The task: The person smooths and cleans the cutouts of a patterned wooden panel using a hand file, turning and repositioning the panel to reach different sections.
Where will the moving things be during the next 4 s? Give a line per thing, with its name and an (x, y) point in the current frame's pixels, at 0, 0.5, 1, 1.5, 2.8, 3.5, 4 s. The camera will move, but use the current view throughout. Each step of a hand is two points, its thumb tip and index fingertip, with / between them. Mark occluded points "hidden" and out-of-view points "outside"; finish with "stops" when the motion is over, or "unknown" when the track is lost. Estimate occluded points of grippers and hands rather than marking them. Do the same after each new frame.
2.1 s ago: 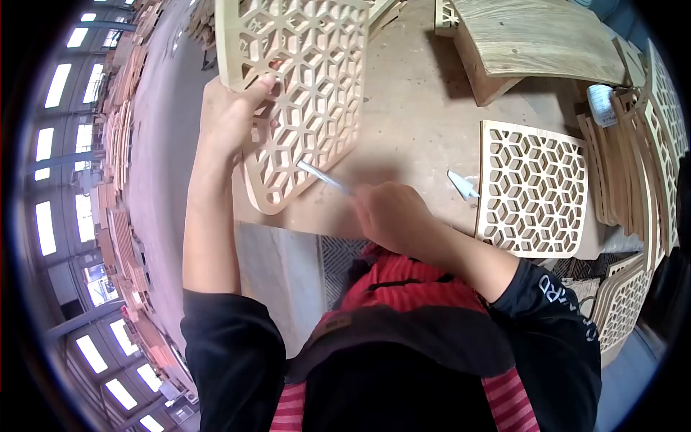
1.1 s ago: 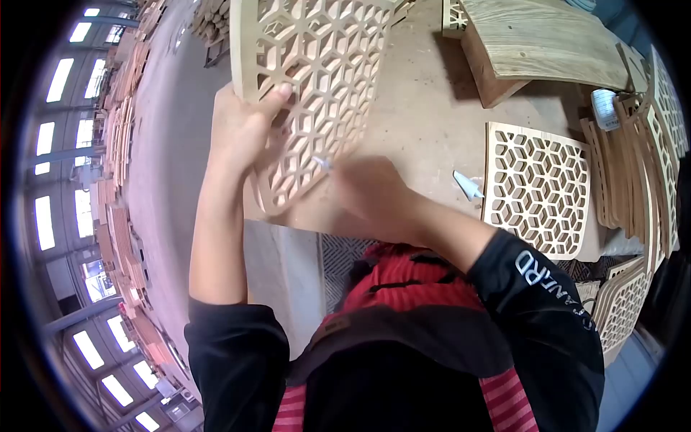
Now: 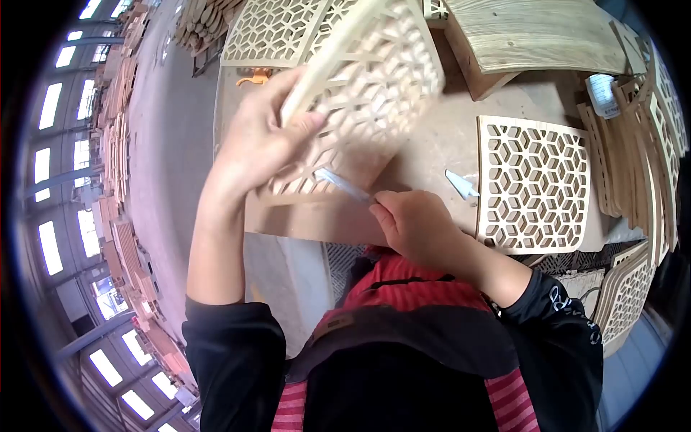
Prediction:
metal hand file: (351, 188) (339, 194) (322, 192) (330, 199) (336, 210) (328, 193) (326, 193)
left hand: (318, 120)/(310, 80) (284, 150)/(275, 118) (296, 160)/(283, 133) (296, 159)/(280, 131) (302, 164)/(284, 137) (297, 163)/(284, 140) (294, 158)/(280, 135)
right hand: (374, 209)/(381, 212) (368, 213)/(376, 219) (343, 221)/(342, 213) (353, 231)/(355, 225) (358, 238)/(360, 238) (348, 223)/(350, 220) (346, 223)/(349, 221)

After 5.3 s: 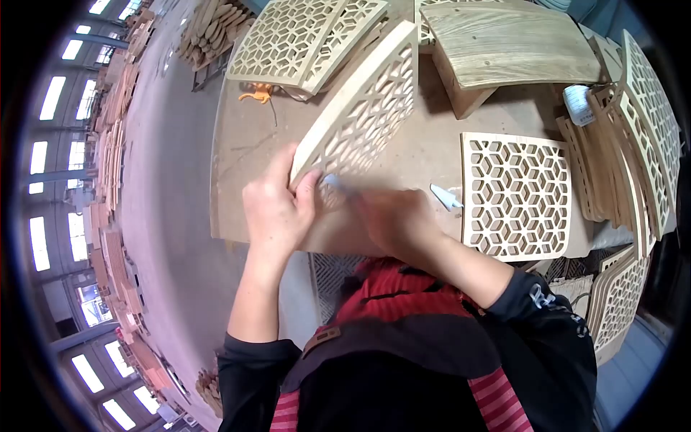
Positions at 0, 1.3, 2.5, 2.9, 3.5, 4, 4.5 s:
wooden lattice panel: (365, 113) (323, 121) (330, 114) (332, 115) (347, 110) (346, 114) (340, 114)
metal hand file: (339, 186) (322, 188) (338, 195) (337, 192) (328, 175) (328, 182) (340, 192)
left hand: (313, 172)/(303, 148) (284, 159)/(276, 136) (292, 165)/(284, 144) (291, 159)/(280, 139) (304, 162)/(291, 142) (302, 161)/(291, 141) (296, 159)/(285, 138)
right hand: (359, 207)/(368, 207) (326, 204)/(340, 211) (353, 214)/(367, 218) (350, 211)/(367, 217) (336, 188)/(349, 190) (339, 199)/(353, 204) (353, 211)/(368, 217)

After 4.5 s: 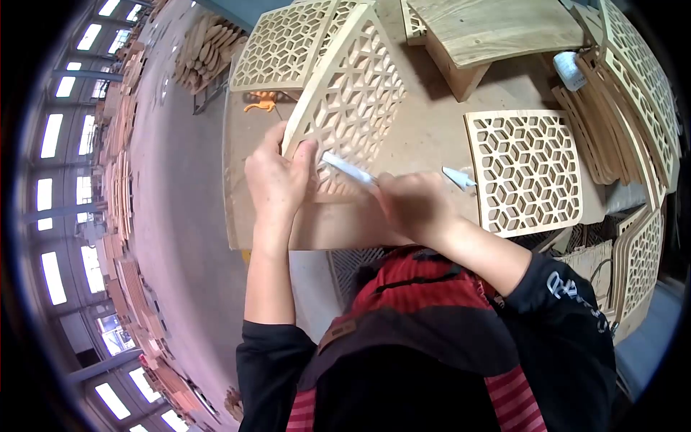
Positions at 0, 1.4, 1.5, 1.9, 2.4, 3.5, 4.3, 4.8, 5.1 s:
wooden lattice panel: (349, 99) (360, 91) (360, 91) (350, 96) (351, 99) (373, 104) (380, 99) stops
metal hand file: (357, 174) (383, 161) (381, 157) (362, 151) (376, 158) (366, 161) (377, 169) (370, 161) (376, 170)
left hand: (312, 146)/(300, 128) (322, 143)/(307, 125) (325, 145)/(309, 128) (319, 142)/(304, 127) (313, 136)/(296, 121) (365, 89)/(346, 66) (369, 93)/(354, 70) stops
right hand: (373, 191)/(387, 196) (423, 184)/(421, 185) (417, 178)/(422, 182) (382, 166)/(394, 169) (409, 182)/(418, 185) (376, 171)/(382, 175) (390, 185)/(397, 187) (380, 169)/(387, 173) (395, 184)/(402, 189)

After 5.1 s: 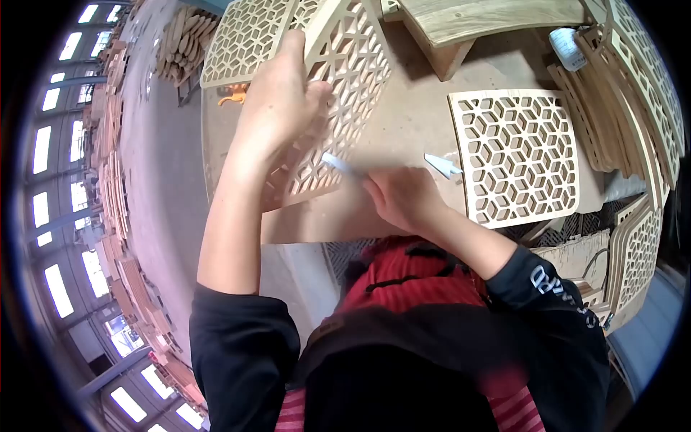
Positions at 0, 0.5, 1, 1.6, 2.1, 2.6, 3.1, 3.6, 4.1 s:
metal hand file: (345, 167) (344, 161) (345, 162) (352, 172) (345, 168) (331, 158) (341, 156) (343, 165) (345, 166)
left hand: (322, 84)/(301, 63) (322, 84)/(305, 60) (318, 84)/(297, 62) (314, 83)/(293, 61) (321, 83)/(300, 60) (315, 83)/(294, 59) (319, 84)/(297, 61) (317, 84)/(299, 57) (319, 82)/(298, 44)
right hand: (366, 182)/(375, 186) (357, 175)/(364, 176) (360, 177)/(372, 180) (379, 195)/(390, 196) (367, 187)/(369, 186) (351, 172)/(354, 171) (354, 170)/(362, 169) (359, 179)/(370, 180) (378, 187)/(382, 190)

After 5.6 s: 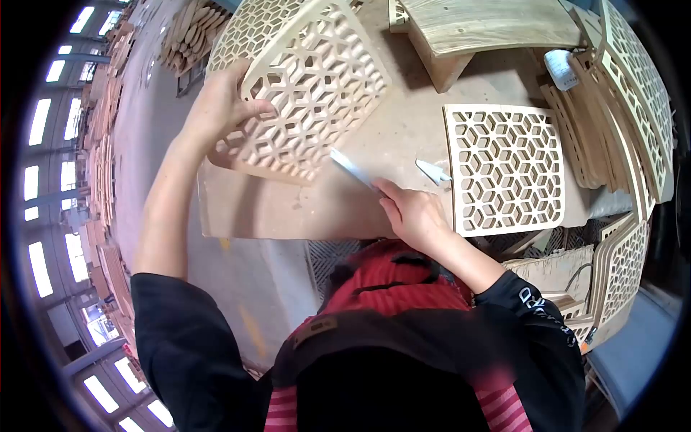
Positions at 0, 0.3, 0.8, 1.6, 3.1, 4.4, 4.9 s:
wooden lattice panel: (308, 95) (296, 99) (286, 107) (285, 106) (290, 103) (292, 104) (286, 97)
metal hand file: (356, 172) (310, 174) (284, 155) (289, 162) (305, 171) (309, 178) (334, 164)
left hand: (272, 104)/(258, 74) (259, 119)/(247, 94) (257, 118)/(242, 90) (260, 124)/(241, 97) (265, 122)/(242, 97) (264, 123)/(245, 100) (261, 122)/(241, 108)
right hand: (386, 202)/(381, 181) (341, 202)/(327, 181) (305, 179)/(293, 155) (308, 184)/(291, 158) (338, 205)/(319, 177) (350, 211)/(332, 189) (373, 196)/(360, 177)

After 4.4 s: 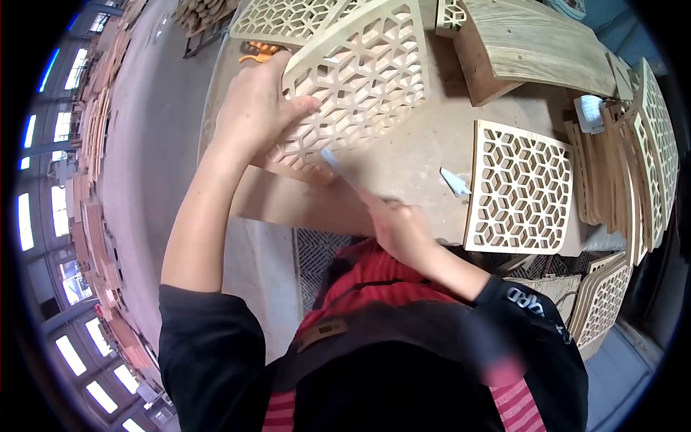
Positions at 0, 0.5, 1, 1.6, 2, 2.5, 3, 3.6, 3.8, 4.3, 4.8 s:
wooden lattice panel: (348, 89) (342, 79) (331, 78) (340, 87) (346, 89) (343, 91) (334, 87) stops
metal hand file: (340, 171) (374, 161) (352, 158) (349, 159) (348, 159) (351, 164) (368, 175) (359, 155) (345, 146) (347, 148) (357, 155)
left hand: (312, 104)/(292, 72) (310, 101)/(286, 80) (279, 138)/(264, 121) (305, 150)/(281, 132) (310, 153)/(289, 135) (306, 152)/(285, 135) (296, 144)/(276, 127) (290, 142)/(266, 123) (295, 141)/(271, 124) (293, 143)/(269, 126) (296, 146)/(273, 131)
right hand: (379, 212)/(363, 186) (407, 202)/(399, 181) (387, 193)/(371, 169) (370, 189)/(359, 169) (364, 184)/(352, 156) (376, 196)/(361, 175) (397, 210)/(387, 186) (384, 176)/(370, 161) (367, 163)/(349, 148) (371, 163)/(352, 149) (387, 177)/(377, 170)

